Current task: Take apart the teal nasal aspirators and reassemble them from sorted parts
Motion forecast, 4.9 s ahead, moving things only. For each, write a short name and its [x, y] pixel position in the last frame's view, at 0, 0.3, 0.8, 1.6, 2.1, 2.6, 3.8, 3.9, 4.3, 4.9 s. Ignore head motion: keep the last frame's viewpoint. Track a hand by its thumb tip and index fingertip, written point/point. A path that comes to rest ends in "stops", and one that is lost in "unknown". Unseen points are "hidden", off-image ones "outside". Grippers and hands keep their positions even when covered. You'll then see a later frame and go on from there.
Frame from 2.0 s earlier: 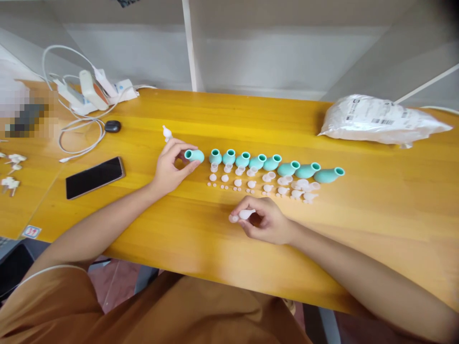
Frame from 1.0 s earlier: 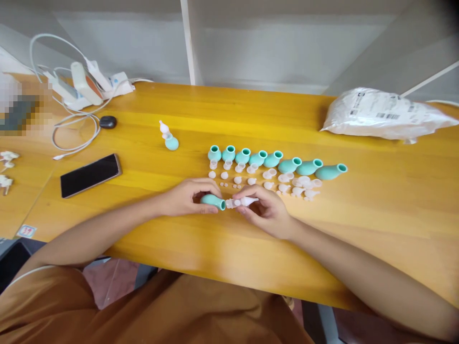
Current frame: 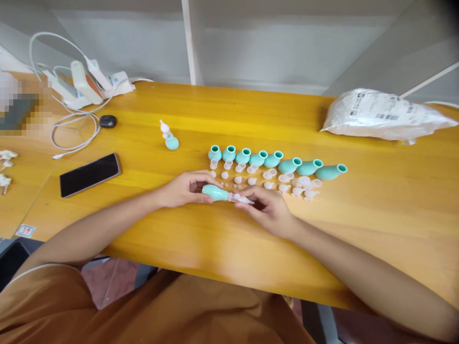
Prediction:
teal rubber bulb: [214, 193] [214, 195] [214, 197] [215, 202] [215, 202] [214, 207] [199, 154] [198, 151] [192, 149] [191, 146]
clear chamber with attached nozzle: [240, 199] [240, 199] [240, 201] [239, 206] [239, 208] [238, 210] [193, 143] [193, 144] [188, 144] [185, 138]
left hand: [214, 203]/[222, 190] [214, 210]/[221, 192] [216, 214]/[222, 195] [218, 208]/[218, 202] [218, 197]/[219, 200] [217, 195]/[222, 199] [194, 156]/[193, 152] [193, 155]/[194, 149] [187, 152]/[191, 144] [183, 152]/[182, 140]
right hand: [235, 205]/[236, 200] [235, 205]/[235, 200] [236, 208]/[234, 201] [234, 212]/[232, 208] [234, 213]/[235, 209] [232, 214]/[234, 209] [238, 207]/[230, 209] stops

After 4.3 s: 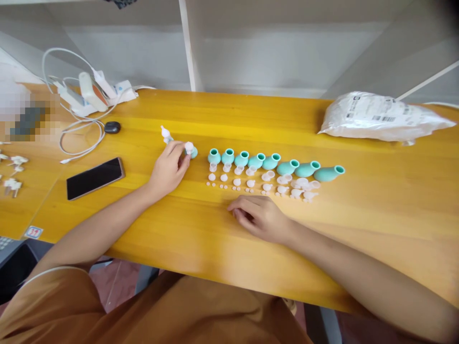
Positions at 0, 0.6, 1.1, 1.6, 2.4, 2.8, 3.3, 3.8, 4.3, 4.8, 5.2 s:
clear chamber with attached nozzle: [189, 148] [186, 142] [187, 137] stops
white conical nozzle tip: [212, 178] [212, 178] [212, 178] [212, 178] [213, 177] [213, 179] [215, 204] [219, 211] [223, 217] [227, 211] [228, 208]
tiny white valve: [209, 183] [209, 183] [209, 183] [209, 183] [209, 183] [209, 183] [209, 183] [209, 183] [209, 183] [210, 185] [216, 193]
left hand: [188, 155]/[192, 148] [184, 155]/[183, 144] [183, 160]/[183, 137] [202, 183]/[206, 178] [208, 182]/[215, 179] [210, 183]/[216, 182] [216, 211]/[216, 201] [222, 232]/[221, 215] [207, 184]/[211, 176] [210, 186]/[209, 186] [212, 195]/[215, 194]
right hand: [236, 209]/[229, 212] [235, 210]/[228, 213] [235, 210]/[228, 213] [235, 210]/[228, 213] [235, 210]/[228, 213] [235, 210]/[228, 213] [233, 212]/[227, 209] [228, 229]/[224, 226] [233, 218]/[230, 220] [236, 212]/[236, 213] [236, 207]/[236, 210]

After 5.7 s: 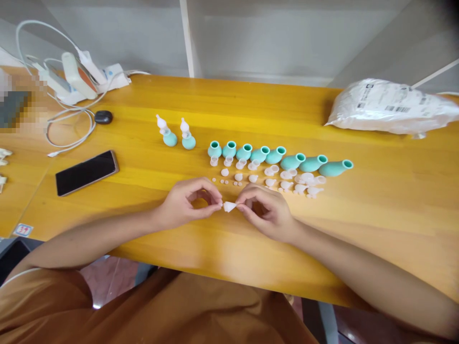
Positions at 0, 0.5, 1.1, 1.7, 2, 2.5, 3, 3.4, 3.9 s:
white conical nozzle tip: [229, 206] [228, 205] [227, 205] [226, 207] [226, 208] [226, 209] [226, 209] [223, 211] [219, 215]
left hand: [221, 208]/[219, 203] [222, 209]/[222, 207] [223, 210]/[218, 207] [223, 211]/[219, 204] [223, 213]/[218, 206] [224, 214]/[218, 207] [224, 213]/[219, 207] [207, 178]/[213, 175] [204, 176]/[220, 166]
right hand: [238, 205]/[237, 208] [235, 203]/[235, 204] [234, 203]/[233, 204] [233, 205]/[232, 206] [233, 205]/[231, 207] [233, 207]/[232, 209] [234, 206]/[233, 209] [231, 207]/[231, 213] [228, 213]/[225, 216]

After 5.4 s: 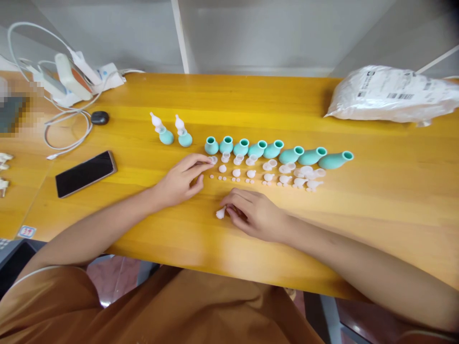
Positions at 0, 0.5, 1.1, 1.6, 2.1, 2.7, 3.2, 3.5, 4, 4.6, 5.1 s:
clear plastic chamber: [212, 161] [205, 167] [203, 171] [221, 206] [224, 207] [225, 206] [226, 195] stops
tiny white valve: [212, 177] [212, 177] [212, 177] [212, 177] [212, 177] [210, 181] [216, 198] [219, 200] stops
left hand: [201, 175]/[217, 167] [202, 171]/[206, 164] [205, 175]/[209, 171] [214, 213]/[225, 208] [204, 191]/[216, 187] [210, 183]/[209, 182] [215, 201]/[217, 198] [220, 203]/[223, 200] stops
right hand: [229, 210]/[222, 209] [230, 210]/[221, 209] [230, 209]/[221, 207] [225, 213]/[224, 201] [227, 211]/[223, 207] [229, 210]/[224, 208] [227, 200]/[230, 203] [226, 200]/[226, 204] stops

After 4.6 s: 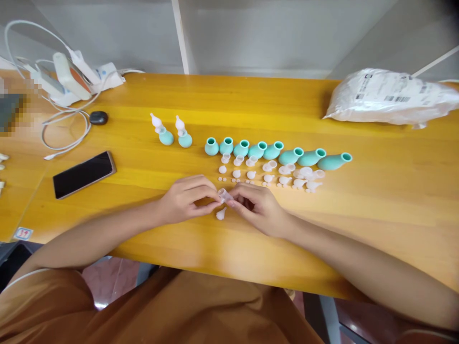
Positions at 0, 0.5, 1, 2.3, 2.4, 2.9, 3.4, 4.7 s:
right hand: [227, 201]/[225, 205] [227, 204]/[226, 204] [226, 206]/[225, 206] [225, 209]/[234, 213] stops

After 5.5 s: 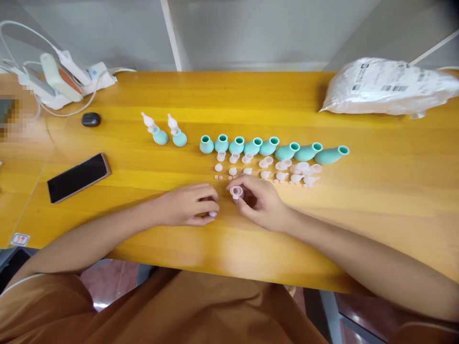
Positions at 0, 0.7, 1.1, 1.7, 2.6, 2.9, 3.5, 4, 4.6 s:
white conical nozzle tip: [213, 213] [209, 205] [212, 207] [211, 207] [214, 206] [216, 206] [210, 206] [208, 205] [209, 199]
clear plastic chamber: [237, 192] [227, 211] [226, 214] [224, 212] [226, 211] [227, 212] [221, 211] [221, 208] [222, 203]
tiny white valve: [235, 197] [226, 215] [224, 217] [222, 215] [223, 212] [224, 211] [218, 211] [218, 209] [218, 204]
left hand: [214, 217]/[215, 215] [218, 219]/[209, 203] [219, 222]/[213, 206] [219, 223]/[211, 206] [214, 212]/[217, 208] [216, 212]/[214, 211] [212, 212]/[216, 206] [213, 213]/[213, 204] [213, 207]/[214, 200]
right hand: [234, 197]/[231, 195] [230, 218]/[237, 219] [227, 222]/[231, 222] [226, 220]/[230, 221] [227, 217]/[231, 219] [228, 218]/[232, 220] [227, 220]/[224, 217] [220, 214]/[227, 216] [221, 209]/[227, 214]

